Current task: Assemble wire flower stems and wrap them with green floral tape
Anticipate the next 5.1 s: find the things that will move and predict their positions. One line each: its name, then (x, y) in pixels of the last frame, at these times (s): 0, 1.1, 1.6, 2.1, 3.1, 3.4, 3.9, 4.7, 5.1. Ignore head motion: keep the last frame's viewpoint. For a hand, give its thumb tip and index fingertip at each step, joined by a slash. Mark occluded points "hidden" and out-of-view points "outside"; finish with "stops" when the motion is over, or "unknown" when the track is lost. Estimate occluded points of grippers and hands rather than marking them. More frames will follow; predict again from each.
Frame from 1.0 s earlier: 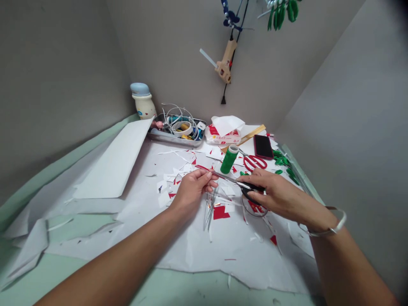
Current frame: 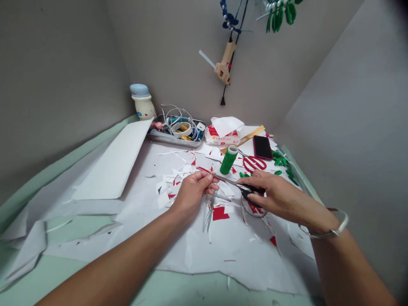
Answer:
black-handled scissors: (241, 186) (238, 175) (233, 177) (235, 177) (232, 187) (232, 187) (242, 180) (234, 187) (234, 187)
thin red and white paper strip: (208, 172) (217, 177) (218, 179) (219, 177) (216, 176) (216, 176) (220, 178) (216, 178) (216, 178)
left hand: (214, 176)/(216, 180) (219, 180)/(222, 184) (222, 182)/(223, 184) (216, 177)/(217, 178) (215, 180)/(218, 177) (215, 180)/(217, 177) (215, 179)/(215, 178) (218, 181)/(218, 178) (217, 181)/(218, 178)
right hand: (250, 195)/(236, 185) (239, 183)/(231, 167) (232, 186)/(228, 171) (235, 184)/(231, 170) (242, 195)/(230, 179) (242, 194)/(231, 179) (249, 191)/(237, 178) (241, 197)/(232, 180) (241, 197)/(231, 181)

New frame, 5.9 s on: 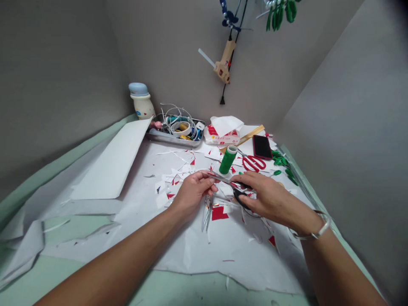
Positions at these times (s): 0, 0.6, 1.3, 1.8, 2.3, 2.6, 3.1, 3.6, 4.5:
black-handled scissors: (233, 187) (234, 187) (235, 187) (235, 188) (237, 189) (235, 189) (236, 190) (234, 191) (241, 179)
left hand: (217, 180)/(217, 176) (217, 180)/(217, 179) (217, 181)/(218, 181) (218, 183)/(219, 183) stops
right hand: (241, 196)/(229, 182) (242, 195)/(231, 182) (244, 196)/(231, 184) (244, 197)/(230, 184) (245, 197)/(231, 185) (244, 197)/(230, 185) (245, 196)/(231, 187) (243, 198)/(230, 187) (247, 189)/(235, 178)

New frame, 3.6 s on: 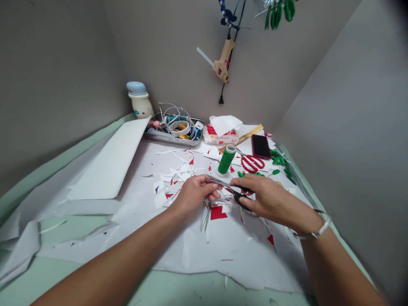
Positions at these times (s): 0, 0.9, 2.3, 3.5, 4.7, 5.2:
black-handled scissors: (233, 190) (239, 179) (230, 247) stops
thin red and white paper strip: (214, 182) (216, 181) (220, 176) (225, 176) (223, 181) (221, 183)
left hand: (219, 186)/(221, 187) (219, 183)/(218, 185) (210, 176)/(208, 175) (212, 175)/(212, 176) (214, 177)/(213, 180) (221, 183)/(220, 187)
right hand: (242, 197)/(229, 187) (246, 188)/(234, 178) (238, 181)/(237, 182) (238, 175)/(236, 181) (244, 176)/(235, 174) (227, 187)/(225, 190)

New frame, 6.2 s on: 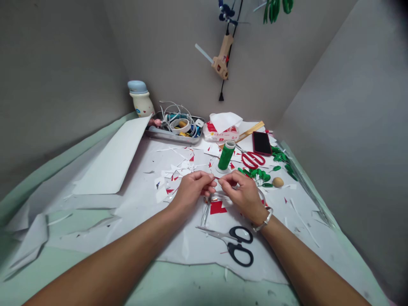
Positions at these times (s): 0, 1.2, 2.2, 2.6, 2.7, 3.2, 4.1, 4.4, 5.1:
thin red and white paper strip: (216, 178) (215, 172) (224, 168) (216, 184) (208, 196) (217, 199) (216, 186) (212, 178) (204, 176)
coil of silver wire: (253, 199) (253, 199) (253, 199) (253, 199) (253, 199) (253, 199) (253, 199) (253, 199) (257, 190)
left hand: (215, 175)/(214, 181) (208, 168)/(208, 173) (214, 171)/(214, 167) (218, 176)/(222, 176) (222, 180)/(224, 182) (224, 184)/(229, 172) (217, 178)/(220, 166) (213, 173)/(213, 161) (206, 169)/(206, 159)
right hand: (223, 181)/(221, 185) (226, 179)/(224, 182) (239, 169)/(237, 173) (232, 177)/(230, 179) (228, 181)/(225, 181) (230, 176)/(226, 172) (243, 166)/(240, 162) (243, 172)/(244, 177) (262, 182)/(263, 189)

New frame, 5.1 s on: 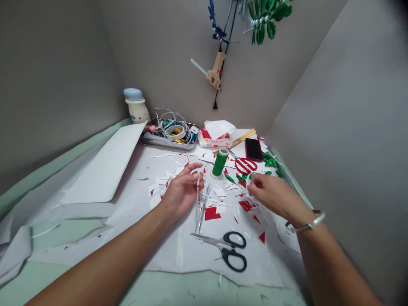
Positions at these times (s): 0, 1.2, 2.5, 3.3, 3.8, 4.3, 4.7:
thin red and white paper strip: (198, 183) (209, 196) (207, 191) (212, 187) (214, 186) stops
coil of silver wire: (249, 196) (230, 205) (227, 208) (225, 208) stops
left hand: (200, 177)/(201, 167) (215, 187)/(215, 190) (212, 183)/(213, 176) (214, 186)/(218, 179) (214, 187)/(220, 181) (213, 186)/(219, 180) (215, 188)/(221, 182)
right hand: (253, 188)/(255, 195) (220, 192)/(217, 188) (224, 186)/(229, 195) (220, 186)/(224, 197) (220, 185)/(227, 198) (223, 183)/(229, 195) (219, 184)/(225, 197)

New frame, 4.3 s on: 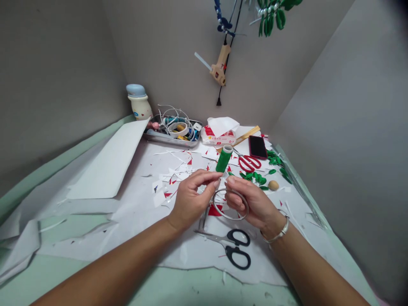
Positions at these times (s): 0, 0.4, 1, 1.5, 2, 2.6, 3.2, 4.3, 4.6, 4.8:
left hand: (218, 184)/(224, 177) (219, 185)/(227, 180) (220, 186)/(228, 179) (215, 177)/(216, 171) (212, 173)/(211, 167) (214, 175)/(214, 168) (215, 176)/(214, 172) (218, 182)/(216, 172) stops
right hand: (228, 180)/(234, 193) (224, 182)/(230, 195) (223, 183)/(230, 199) (223, 183)/(224, 189) (221, 189)/(217, 178) (226, 189)/(220, 183) (228, 188)/(222, 186) (223, 192)/(220, 189) (221, 192)/(216, 176) (224, 190)/(216, 177)

